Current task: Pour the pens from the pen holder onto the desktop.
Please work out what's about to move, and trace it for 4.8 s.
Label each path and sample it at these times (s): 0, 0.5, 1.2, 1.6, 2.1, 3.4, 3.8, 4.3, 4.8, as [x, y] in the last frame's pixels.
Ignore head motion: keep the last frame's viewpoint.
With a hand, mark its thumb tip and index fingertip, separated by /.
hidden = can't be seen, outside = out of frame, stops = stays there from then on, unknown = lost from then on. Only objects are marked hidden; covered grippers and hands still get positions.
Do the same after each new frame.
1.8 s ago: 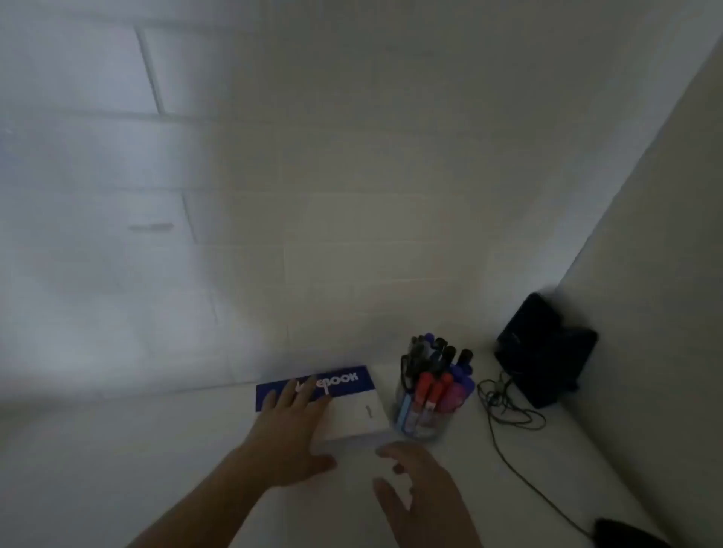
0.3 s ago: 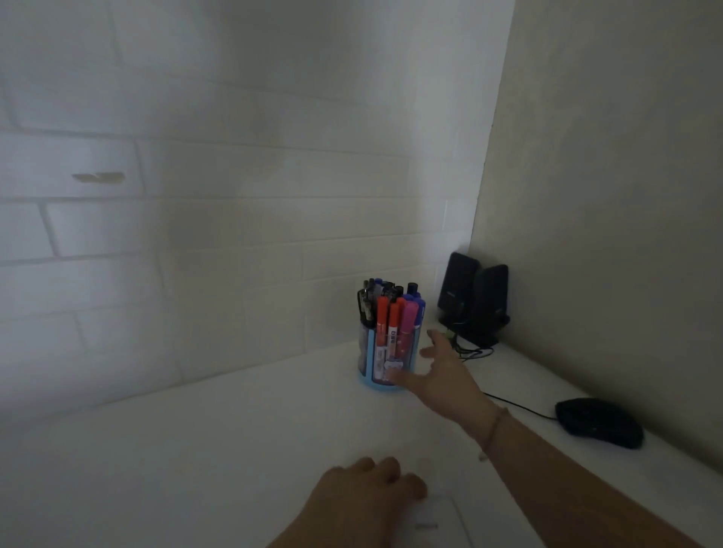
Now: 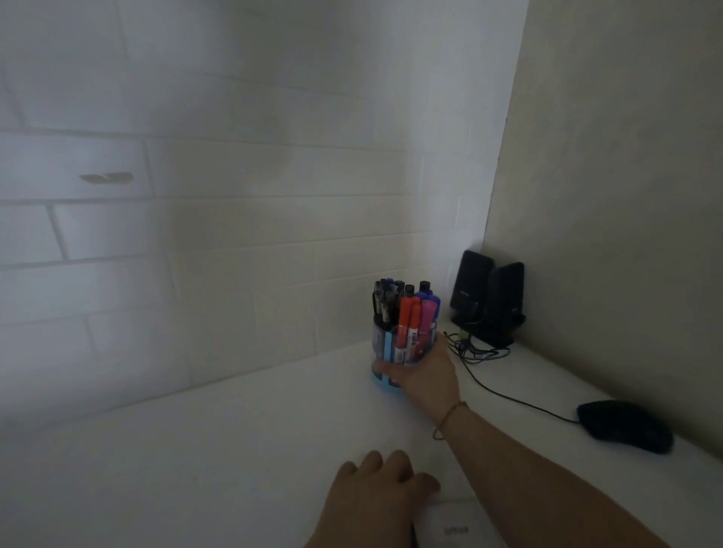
blue and white notebook: [441, 529] [431, 545] stops
blue pen holder: [403, 355] [459, 406] [451, 371] [454, 346] [510, 329] [412, 426] [456, 418] [464, 318] [418, 331]
bunch of assorted pens and markers: [406, 311] [412, 397] [403, 415] [381, 407] [386, 426] [351, 424] [351, 424] [389, 417] [384, 419]
blue marker with half-white barrel: hidden hidden hidden hidden [456, 376] [466, 420] stops
left hand: [439, 542]/[434, 510] [409, 454]/[357, 368] [424, 484]/[372, 382] [411, 464]/[361, 380] [398, 451]/[366, 387] [444, 485]/[381, 385] [453, 488]/[404, 383] [457, 409]/[428, 381] [449, 396]/[424, 373]
right hand: [374, 370]/[415, 334] [454, 454]/[462, 364] [461, 371]/[496, 322] [461, 338]/[484, 308] [531, 313]/[544, 307] [489, 422]/[490, 378] [435, 504]/[478, 378] [436, 339]/[479, 279] [417, 330]/[454, 291]

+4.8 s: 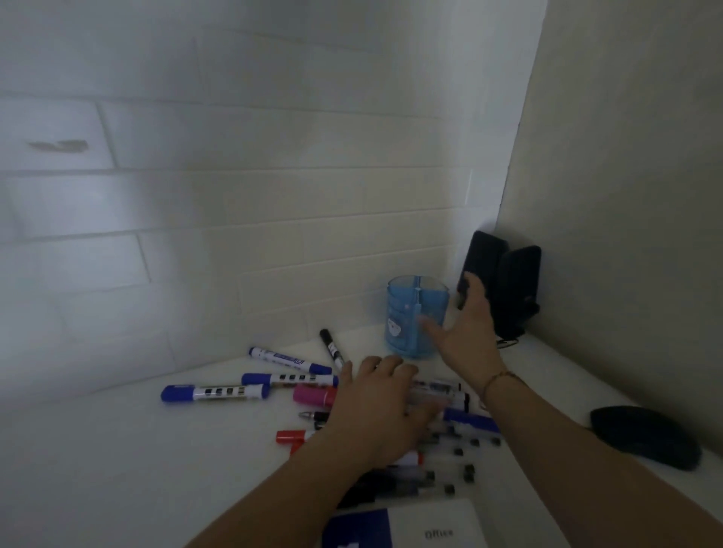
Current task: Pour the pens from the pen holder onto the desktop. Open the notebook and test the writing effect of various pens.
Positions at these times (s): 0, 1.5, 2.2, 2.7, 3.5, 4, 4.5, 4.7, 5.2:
blue and white notebook: [401, 528] outside outside outside outside stops
bunch of assorted pens and markers: [367, 418] [358, 439] stops
red marker with half-white barrel: [357, 462] [357, 462] [357, 462] [357, 462] [359, 462] [373, 447] outside outside outside
left hand: [441, 398]/[418, 367] [234, 463]/[284, 446] outside/[310, 492] outside/[301, 514] outside [377, 485]/[362, 425] outside outside outside
right hand: [413, 319]/[457, 277] outside outside outside [415, 463]/[416, 452] [404, 448]/[397, 431] outside outside outside

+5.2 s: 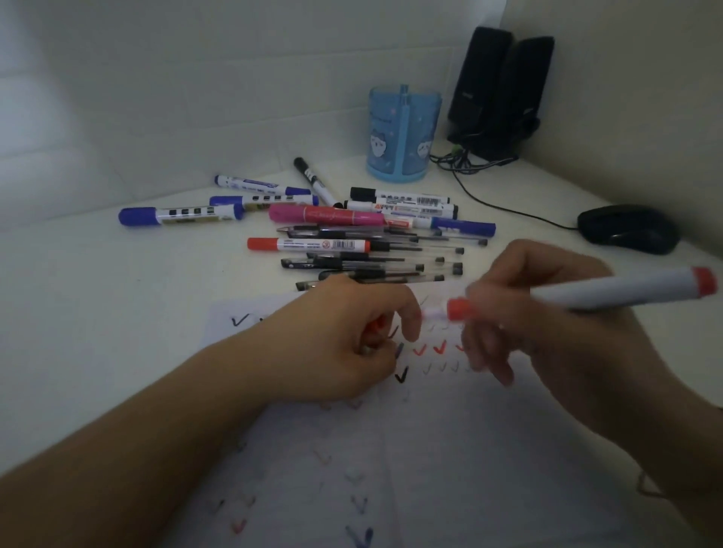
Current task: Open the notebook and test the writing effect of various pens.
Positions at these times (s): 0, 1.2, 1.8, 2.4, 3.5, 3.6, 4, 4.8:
red marker with half-white barrel: [571, 296] [552, 284] [530, 271] [492, 277] [576, 258] [561, 247] [570, 252] [594, 265]
blue marker with half-white barrel: [441, 224] [441, 224] [441, 224] [441, 224] [441, 224] [441, 224] [454, 224] [479, 280]
red marker cap: [376, 328] [396, 290] [400, 278] hidden hidden hidden hidden hidden
left hand: [396, 343]/[417, 333] [418, 306]/[423, 276] [423, 291]/[427, 247] [413, 285]/[417, 261] [360, 267]/[353, 232] [363, 269]/[356, 233] [364, 261]/[360, 228] [443, 300]/[427, 299]
right hand: [459, 294]/[479, 313] [472, 268]/[470, 284] [498, 263]/[484, 271] [488, 275]/[463, 278] [575, 260]/[598, 249] [563, 232]/[583, 213] [478, 218]/[483, 214] [436, 266]/[460, 268]

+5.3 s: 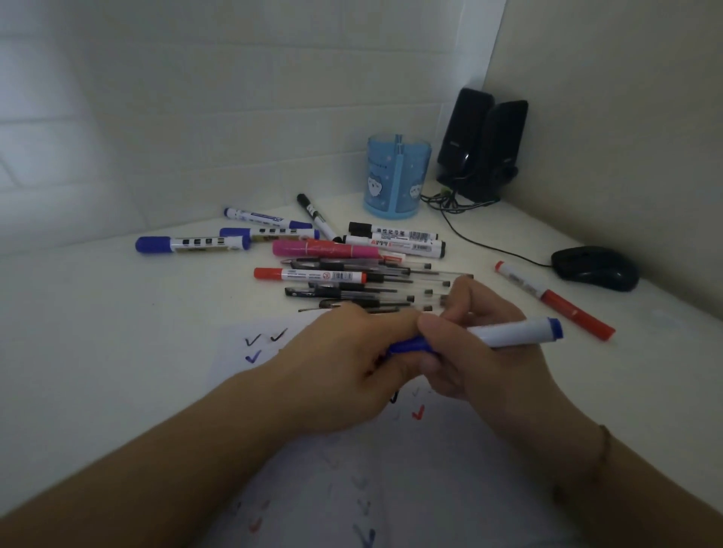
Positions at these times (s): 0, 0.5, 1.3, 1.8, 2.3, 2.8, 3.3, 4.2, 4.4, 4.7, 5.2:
blue marker with half-white barrel: [474, 337] [577, 284] [532, 374] [557, 378] [556, 366] [505, 359] [511, 335] hidden outside outside hidden
blue marker cap: hidden [383, 304] [401, 346] [404, 349] [408, 338] hidden hidden hidden hidden hidden hidden
left hand: [439, 348]/[444, 335] [391, 314]/[424, 294] [420, 359]/[449, 334] [428, 374]/[431, 345] [422, 355]/[436, 326] [428, 356]/[432, 339] [435, 351]/[433, 329] outside outside outside [563, 363]/[550, 329]
right hand: [426, 323]/[451, 331] [502, 272]/[492, 294] [451, 368]/[478, 384] [447, 357]/[480, 354] [510, 352]/[502, 347] [461, 343]/[468, 350] [502, 327]/[490, 318] outside outside outside outside

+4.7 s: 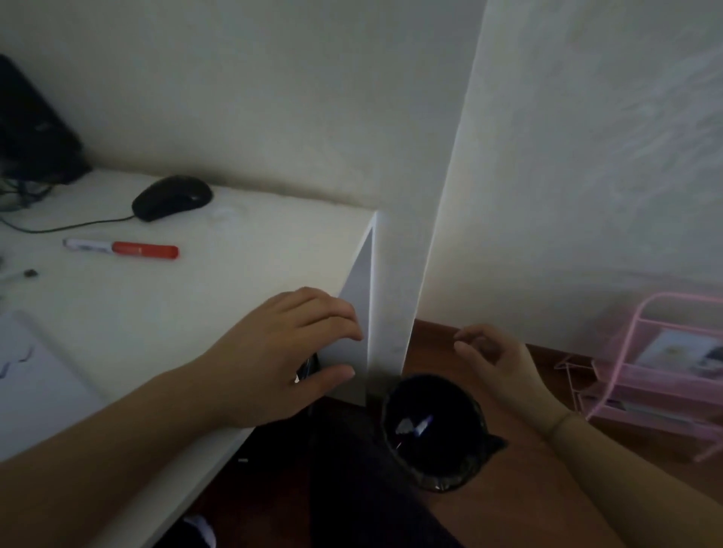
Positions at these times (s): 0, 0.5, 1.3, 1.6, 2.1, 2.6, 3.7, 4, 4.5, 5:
left hand: [353, 370]/[360, 340] [71, 311]/[66, 286] outside outside outside outside outside outside outside outside
right hand: [456, 344]/[457, 341] [245, 244]/[246, 251] outside outside [34, 243]/[46, 242] outside outside outside outside outside

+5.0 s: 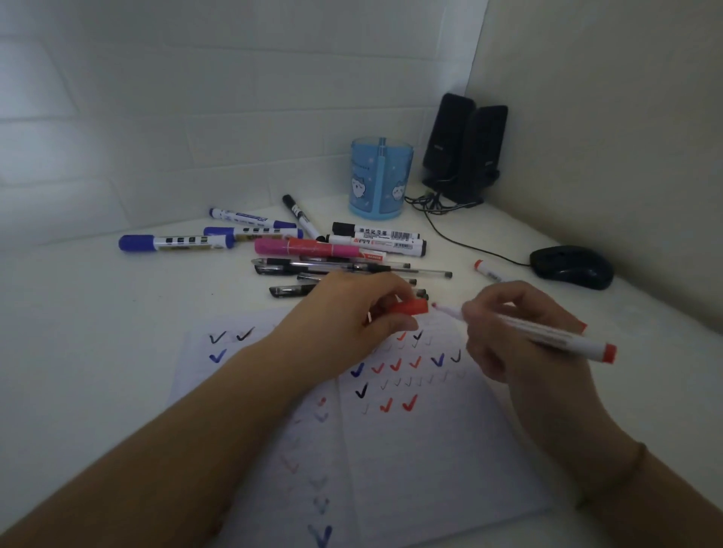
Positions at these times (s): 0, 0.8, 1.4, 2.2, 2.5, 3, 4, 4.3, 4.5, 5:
white marker with red ends: [525, 330] [513, 323] [537, 305] [559, 298] [566, 300] stops
white marker with red label: [367, 255] [367, 255] [367, 255] [367, 255] [367, 255] [364, 250] [493, 299] [519, 317] [520, 323] [505, 340]
left hand: [417, 319]/[418, 292] [435, 309]/[441, 303] [439, 302]/[449, 298] [414, 312]/[415, 298] [405, 298]/[402, 294] [379, 277]/[363, 286] [451, 312]/[449, 299] [464, 324]/[456, 332] [468, 338]/[462, 327] [409, 308]/[403, 272]
right hand: [464, 293]/[470, 316] [490, 302]/[486, 327] [456, 309]/[468, 302] [547, 302]/[556, 298] [568, 312]/[572, 305] [372, 240]/[372, 243] [481, 272]/[470, 297] [441, 298]/[490, 325] [450, 306]/[492, 323] [440, 331]/[469, 353]

